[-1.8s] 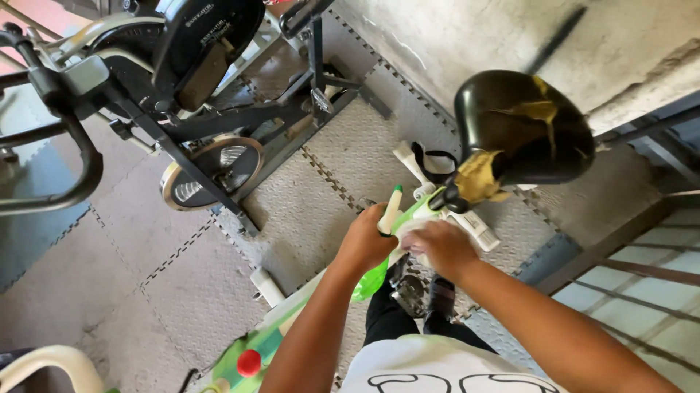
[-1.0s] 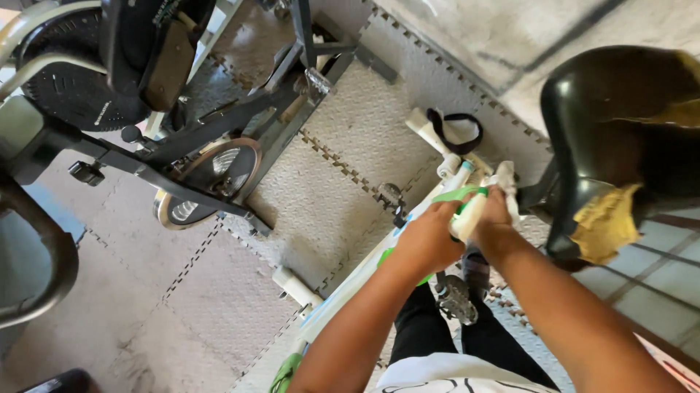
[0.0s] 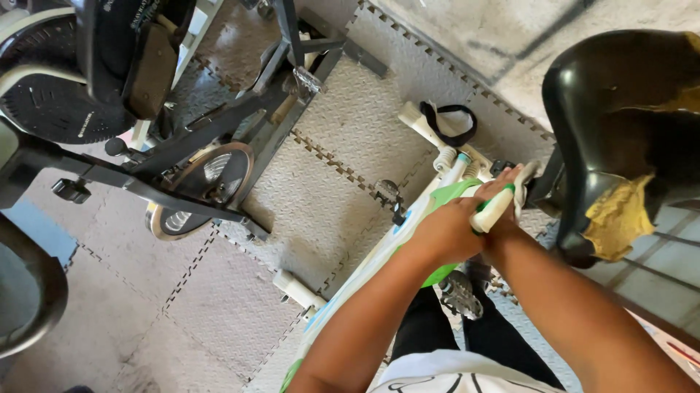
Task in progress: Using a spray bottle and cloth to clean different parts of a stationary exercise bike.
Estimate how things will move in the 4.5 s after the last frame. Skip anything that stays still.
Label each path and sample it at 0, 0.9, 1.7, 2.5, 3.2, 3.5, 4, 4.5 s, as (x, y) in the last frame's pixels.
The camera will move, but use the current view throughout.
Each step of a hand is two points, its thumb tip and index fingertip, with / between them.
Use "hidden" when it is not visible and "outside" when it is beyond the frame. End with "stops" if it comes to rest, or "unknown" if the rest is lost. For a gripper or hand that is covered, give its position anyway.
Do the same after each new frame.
green spray bottle with white trigger head: (468, 235) (443, 237) (422, 247) outside outside outside outside outside
beige cleaning cloth: (523, 183) (496, 186) (473, 174) (443, 293) outside outside outside outside
left hand: (480, 242)/(484, 202) (458, 230)/(453, 201) (433, 247)/(423, 214) outside/(407, 359) outside outside outside outside
right hand: (475, 222)/(486, 184) (466, 217)/(462, 211) (462, 192)/(470, 177) (441, 276)/(428, 275) outside outside outside outside

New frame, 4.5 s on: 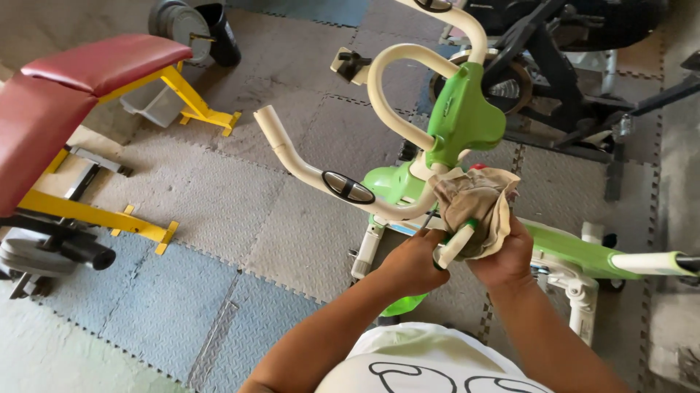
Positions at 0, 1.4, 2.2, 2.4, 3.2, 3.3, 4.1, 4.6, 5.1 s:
green spray bottle with white trigger head: (433, 269) (347, 294) (281, 307) (289, 310) (258, 284) (248, 277) (145, 193) (165, 121) (210, 59)
beige cleaning cloth: (478, 205) (402, 219) (345, 235) (379, 265) (307, 239) (298, 231) (189, 163) (196, 92) (242, 35)
left hand: (445, 275)/(448, 238) (364, 287)/(347, 249) (294, 306)/(303, 257) (297, 317)/(317, 273) (271, 287)/(286, 267) (260, 277)/(274, 253) (157, 185)/(172, 168) (174, 116)/(182, 94) (220, 54)/(231, 36)
right hand: (507, 197)/(475, 181) (390, 233)/(392, 215) (349, 256)/(348, 243) (392, 269)/(390, 259) (328, 236)/(316, 226) (317, 229)/(304, 219) (203, 156)/(196, 149) (208, 82)/(198, 78) (254, 29)/(248, 25)

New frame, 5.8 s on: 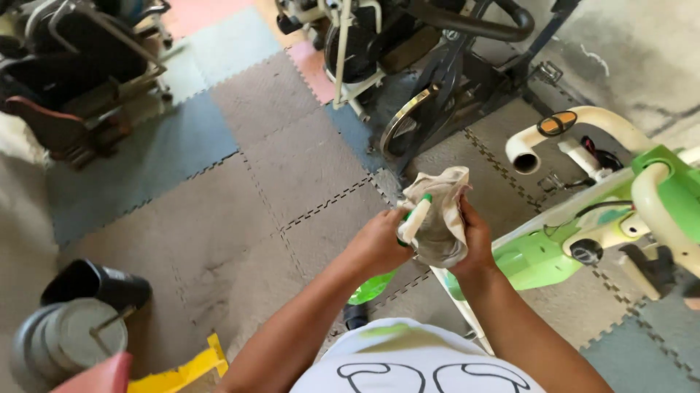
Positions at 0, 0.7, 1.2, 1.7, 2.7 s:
green spray bottle with white trigger head: (394, 253) (379, 162) (409, 31) outside outside
beige cleaning cloth: (440, 216) (428, 119) outside outside outside
left hand: (411, 249)/(411, 210) (389, 158)/(391, 143) (429, 31)/outside outside outside
right hand: (464, 192)/(439, 185) (464, 106)/(438, 95) outside outside outside

